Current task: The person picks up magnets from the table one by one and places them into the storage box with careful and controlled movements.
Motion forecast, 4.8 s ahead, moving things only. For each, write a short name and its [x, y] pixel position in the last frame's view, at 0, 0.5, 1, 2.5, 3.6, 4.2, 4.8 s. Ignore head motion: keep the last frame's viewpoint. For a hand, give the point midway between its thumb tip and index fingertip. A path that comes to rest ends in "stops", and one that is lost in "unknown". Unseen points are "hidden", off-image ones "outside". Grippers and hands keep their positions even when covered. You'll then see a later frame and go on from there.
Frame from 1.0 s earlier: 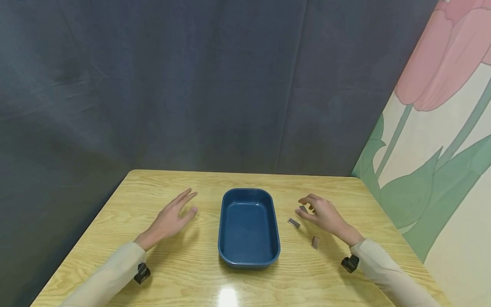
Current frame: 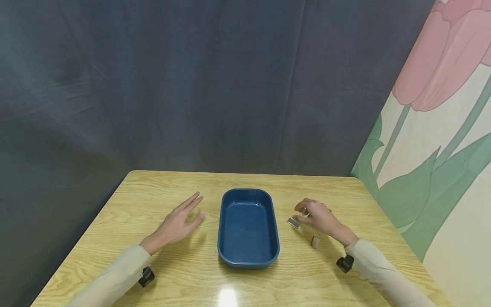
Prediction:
left hand: [208, 205] [211, 206] [213, 208] [226, 216] stops

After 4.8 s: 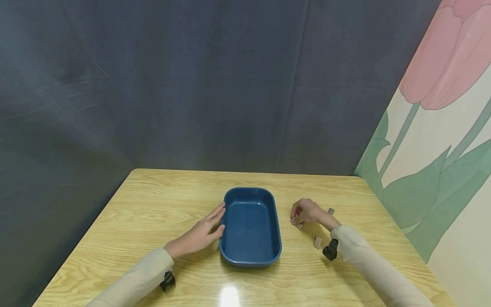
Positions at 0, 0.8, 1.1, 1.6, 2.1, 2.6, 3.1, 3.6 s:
small rectangular silver magnet: [297, 223] [297, 223] [296, 223] [296, 222] [297, 219] [296, 215] [295, 211] [293, 209]
right hand: [298, 221] [301, 217] [301, 216] [301, 214] [303, 211] [302, 209] [302, 206] [300, 204]

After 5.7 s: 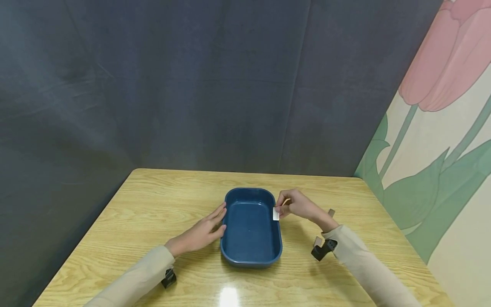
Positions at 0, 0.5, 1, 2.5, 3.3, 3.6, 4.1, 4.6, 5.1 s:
small rectangular silver magnet: [275, 214] [269, 218] [265, 220] [255, 228] [250, 231] [249, 233] [246, 234] [245, 236] [242, 239]
right hand: [283, 211] [276, 214] [271, 216] [261, 223] [257, 227] [256, 228] [254, 230] [252, 232] [250, 236]

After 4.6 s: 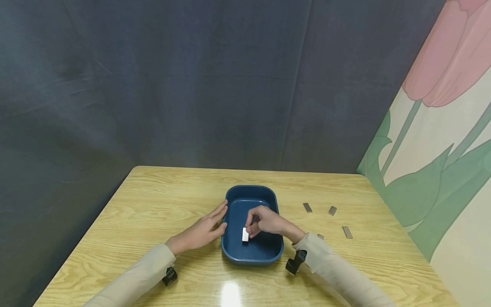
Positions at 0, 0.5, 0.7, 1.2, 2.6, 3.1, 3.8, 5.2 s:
small rectangular silver magnet: [245, 235] [243, 237] [242, 239] [239, 243] [235, 246] [234, 247] stops
right hand: [253, 230] [251, 234] [249, 236] [245, 239] stops

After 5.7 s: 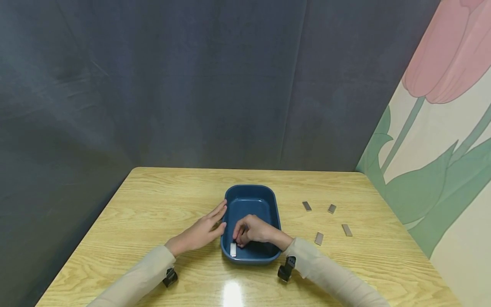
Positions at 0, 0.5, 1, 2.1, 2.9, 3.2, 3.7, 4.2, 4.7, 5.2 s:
right hand: [243, 241] [243, 241] [243, 240] [248, 237] [255, 227] [256, 226] [260, 224] [263, 223] [267, 221] [271, 220]

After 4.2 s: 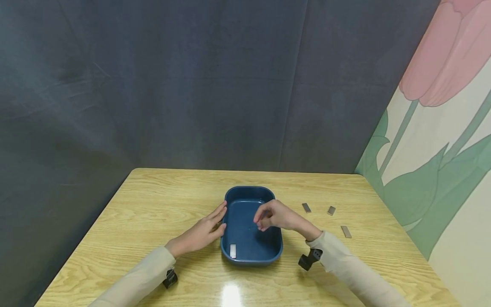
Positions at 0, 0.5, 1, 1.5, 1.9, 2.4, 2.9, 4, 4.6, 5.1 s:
right hand: [263, 224] [267, 223] [271, 221] [277, 219] [281, 219] [286, 219] [290, 221] [304, 228] [314, 232] [321, 235]

